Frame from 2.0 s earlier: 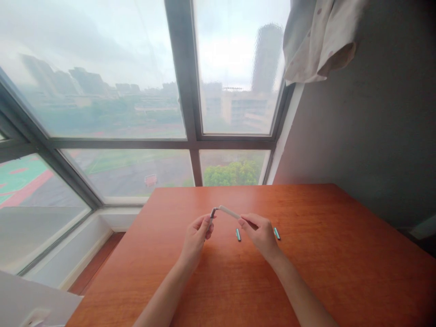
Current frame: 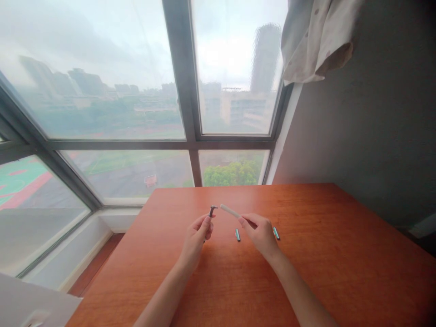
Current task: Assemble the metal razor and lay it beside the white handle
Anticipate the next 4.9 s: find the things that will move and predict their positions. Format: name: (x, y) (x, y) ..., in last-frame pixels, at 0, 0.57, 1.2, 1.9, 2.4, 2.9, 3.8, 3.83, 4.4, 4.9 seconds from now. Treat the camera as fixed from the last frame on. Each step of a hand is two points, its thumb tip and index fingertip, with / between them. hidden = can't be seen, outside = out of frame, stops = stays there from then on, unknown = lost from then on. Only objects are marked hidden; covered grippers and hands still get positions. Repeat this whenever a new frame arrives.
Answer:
metal razor handle: (211, 216) (212, 219) (216, 225) (213, 225) (216, 225) (215, 222) (213, 219) stops
left hand: (211, 218)/(216, 216) (213, 218)/(219, 217) (216, 221)/(223, 223) (215, 220)/(222, 222) (216, 221)/(224, 224) (217, 220)/(222, 220) (216, 222)/(217, 220) stops

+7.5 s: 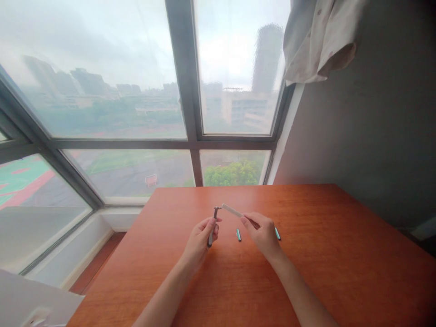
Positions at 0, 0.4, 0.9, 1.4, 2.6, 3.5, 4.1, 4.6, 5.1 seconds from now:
white toothbrush: (240, 215) (239, 216) (240, 215) (236, 218) (238, 217) (241, 216) (241, 218) (241, 218) (262, 216)
right hand: (242, 219)/(239, 219) (242, 219)/(238, 221) (242, 220)/(238, 221) (240, 222)/(235, 225) (242, 220)/(237, 222) (244, 219)/(239, 222) (245, 220)/(242, 229) (244, 219)/(241, 228) (263, 216)/(264, 224)

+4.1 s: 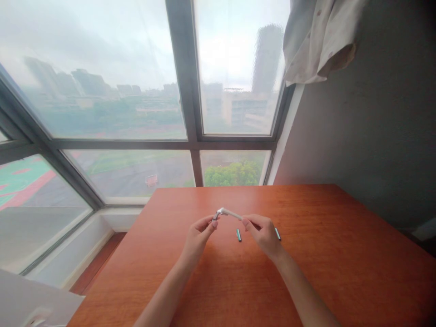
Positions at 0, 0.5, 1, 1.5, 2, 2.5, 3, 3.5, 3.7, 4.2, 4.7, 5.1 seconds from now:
metal razor handle: (215, 219) (215, 219) (216, 220) (220, 222) (223, 223) (223, 223) (222, 222) (225, 225) (224, 224) (224, 224) (225, 226) (228, 228)
white toothbrush: (241, 218) (241, 218) (262, 216) (266, 231) (265, 231) (268, 230) (261, 215) stops
razor blade cartridge: (239, 234) (239, 234) (239, 234) (239, 234) (239, 234) (239, 234) (239, 234) (239, 235) (240, 235) (239, 231) (240, 221) (239, 222)
left hand: (219, 223)/(220, 218) (219, 223)/(221, 218) (220, 223)/(222, 220) (224, 226)/(225, 222) (226, 228)/(228, 223) (225, 228)/(228, 224) (225, 228)/(227, 224) (227, 230)/(229, 224) (227, 230)/(228, 224) (227, 230)/(229, 225) (227, 231)/(230, 228) (229, 234)/(232, 232)
right hand: (245, 220)/(242, 229) (244, 219)/(241, 228) (263, 216)/(264, 225) (262, 219)/(265, 229) (264, 223)/(265, 226) (264, 225)/(267, 227) (248, 230)/(245, 225) (241, 243)/(242, 243) (242, 242)/(239, 240) (242, 238)/(241, 238) (241, 227)/(238, 216) (244, 227)/(238, 216)

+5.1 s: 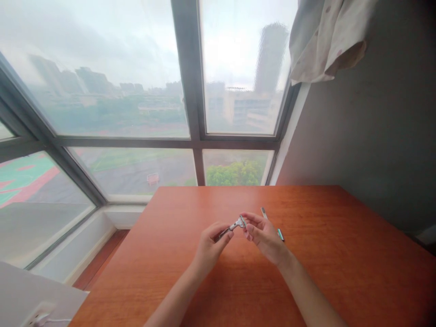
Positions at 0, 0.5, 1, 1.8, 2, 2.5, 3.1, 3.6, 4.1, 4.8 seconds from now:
right hand: (247, 227)/(241, 216) (245, 229)/(240, 218) (246, 231)/(241, 216) (245, 234)/(242, 216) (244, 234)/(242, 216) (245, 234)/(242, 217) (244, 236)/(242, 218) (244, 237)/(242, 218) (242, 237)/(240, 219) (241, 232)/(238, 217)

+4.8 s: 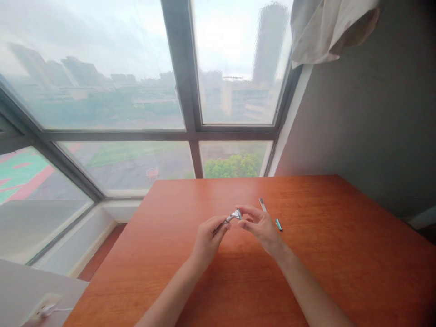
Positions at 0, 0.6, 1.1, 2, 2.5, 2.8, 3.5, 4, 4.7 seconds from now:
metal razor handle: (227, 221) (229, 220) (228, 219) (228, 219) (226, 219) (230, 221) (227, 222) (225, 224) (237, 221)
razor blade cartridge: (238, 214) (241, 214) (240, 213) (240, 212) (233, 208) (237, 210) (234, 207) (222, 206) (234, 202)
left hand: (230, 226)/(233, 226) (232, 225)/(234, 229) (231, 225)/(233, 225) (231, 225)/(234, 219) (227, 218)/(235, 217) (231, 220)/(239, 222) (230, 219)/(233, 219) (226, 218)/(226, 218) (231, 219)/(229, 218)
right hand: (238, 224)/(236, 209) (241, 224)/(238, 208) (242, 222)/(238, 208) (241, 222)/(239, 210) (243, 215)/(240, 207) (243, 215)/(239, 213) (240, 217)/(237, 215) (232, 223)/(229, 225) (239, 219)/(236, 220)

